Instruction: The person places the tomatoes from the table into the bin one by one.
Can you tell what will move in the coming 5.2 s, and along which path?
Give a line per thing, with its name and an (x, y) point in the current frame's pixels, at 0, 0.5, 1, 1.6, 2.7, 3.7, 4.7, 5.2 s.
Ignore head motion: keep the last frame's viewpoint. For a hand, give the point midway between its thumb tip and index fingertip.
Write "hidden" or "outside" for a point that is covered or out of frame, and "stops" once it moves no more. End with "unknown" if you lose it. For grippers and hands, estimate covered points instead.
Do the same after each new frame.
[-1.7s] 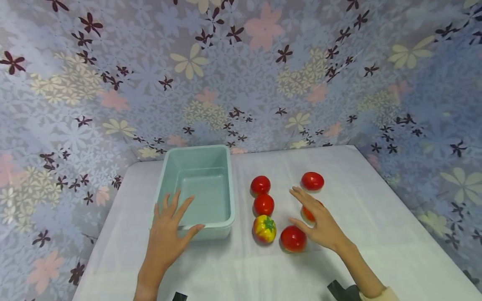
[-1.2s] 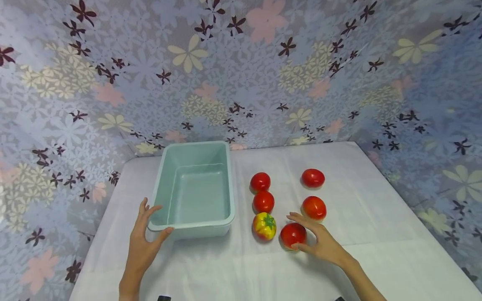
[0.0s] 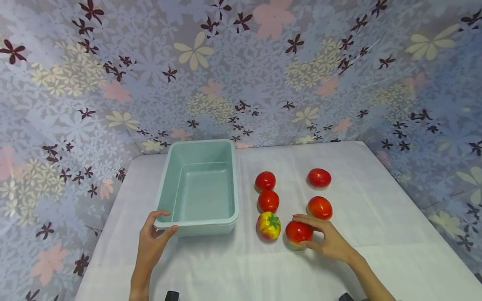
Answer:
red tomato with yellow top: (298, 233) (271, 195) (224, 181) (211, 185) (221, 213) stops
red and yellow tomato with green stem: (269, 226) (269, 226) (269, 226) (269, 226) (269, 226) (272, 225) (269, 212) (257, 187)
right hand: (300, 229) (277, 191) (232, 178) (218, 182) (262, 203) (273, 224) (272, 211) (260, 187)

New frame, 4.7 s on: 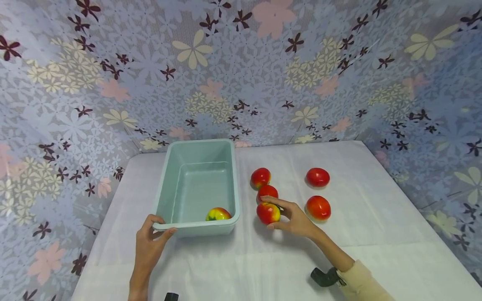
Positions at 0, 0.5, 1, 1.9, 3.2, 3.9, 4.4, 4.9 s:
red and yellow tomato with green stem: (268, 212) (256, 188) (239, 181) (227, 180) (199, 200) stops
right hand: (271, 210) (259, 186) (242, 180) (231, 179) (246, 186) (274, 190) (277, 196) (274, 196)

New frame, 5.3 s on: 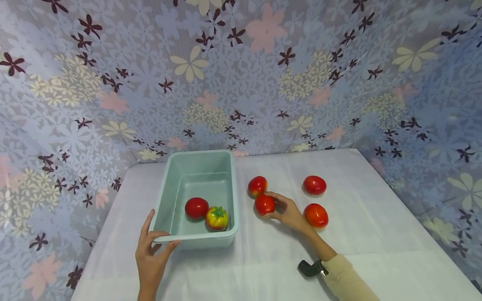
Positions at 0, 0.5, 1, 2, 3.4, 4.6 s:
red tomato: (264, 205) (265, 205) (263, 199) (257, 184) (237, 169) (223, 176)
right hand: (272, 204) (271, 203) (271, 196) (266, 181) (246, 165) (232, 173)

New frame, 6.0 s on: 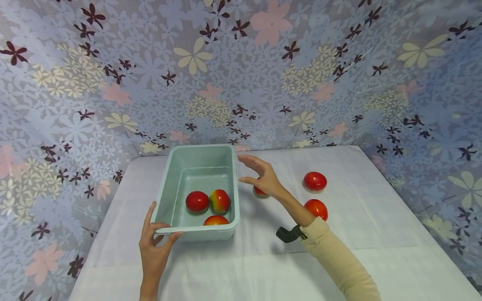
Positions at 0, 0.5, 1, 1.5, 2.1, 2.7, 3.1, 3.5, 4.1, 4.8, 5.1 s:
red tomato: (260, 191) (260, 191) (260, 191) (260, 191) (264, 186) (265, 185) (265, 185) (265, 185) (262, 180) (257, 174) (253, 172)
right hand: (247, 169) (254, 172) (260, 171) (265, 173) (267, 176) (268, 182) (269, 183) (270, 182) (267, 177) (262, 171) (259, 169)

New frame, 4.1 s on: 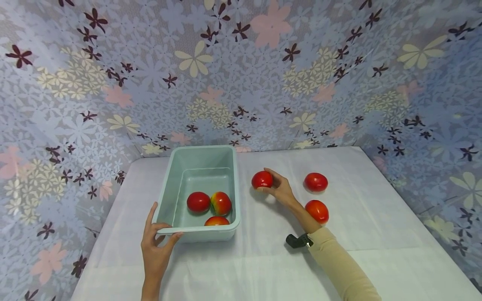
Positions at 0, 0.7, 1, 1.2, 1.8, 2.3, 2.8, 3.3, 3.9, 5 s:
red tomato: (262, 181) (257, 175) (253, 174) (251, 172) (246, 170) (241, 169) (235, 171) (229, 175) (225, 177) (193, 221)
right hand: (268, 178) (263, 172) (260, 170) (258, 169) (253, 166) (247, 167) (241, 168) (236, 172) (232, 174) (232, 176)

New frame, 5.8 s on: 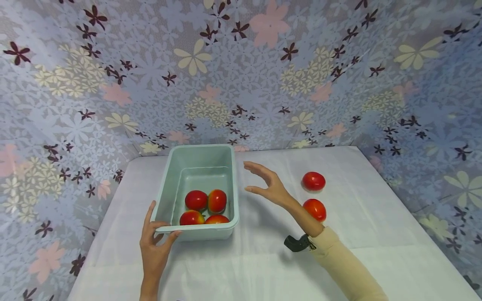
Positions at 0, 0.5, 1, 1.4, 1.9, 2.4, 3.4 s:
right hand: (252, 176) (276, 180) (302, 177) (315, 181) (316, 197) (316, 208) (316, 207)

